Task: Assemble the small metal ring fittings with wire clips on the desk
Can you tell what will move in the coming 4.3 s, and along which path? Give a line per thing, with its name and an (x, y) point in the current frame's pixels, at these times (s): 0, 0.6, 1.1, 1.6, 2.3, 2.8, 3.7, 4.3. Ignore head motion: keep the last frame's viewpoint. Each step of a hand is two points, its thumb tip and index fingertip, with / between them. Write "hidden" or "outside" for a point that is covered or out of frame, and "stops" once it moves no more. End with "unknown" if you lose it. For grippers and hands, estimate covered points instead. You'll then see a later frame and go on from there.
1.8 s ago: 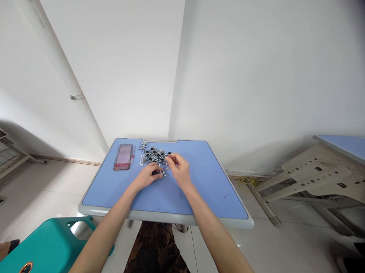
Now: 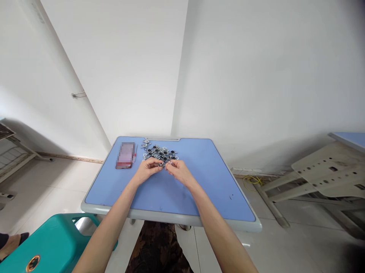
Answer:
left hand: (163, 169)/(163, 163) (162, 167)/(161, 163) (161, 167)/(154, 164) (161, 169)/(159, 164) (159, 166)/(159, 165) (160, 165)/(159, 160) (161, 167)/(161, 162) (156, 159)/(157, 160)
right hand: (166, 165)/(168, 170) (165, 166)/(169, 170) (162, 166)/(164, 169) (162, 166)/(163, 170) (166, 166)/(162, 160) (162, 165)/(161, 166) stops

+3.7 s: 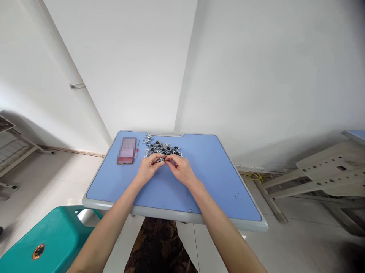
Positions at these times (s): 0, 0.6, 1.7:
metal wire clip: (165, 159) (164, 160) (175, 162)
left hand: (164, 163)/(164, 158) (159, 155)/(160, 156) (157, 154)/(158, 158)
right hand: (168, 161)/(165, 162) (166, 160)/(164, 160) (184, 146)/(177, 155)

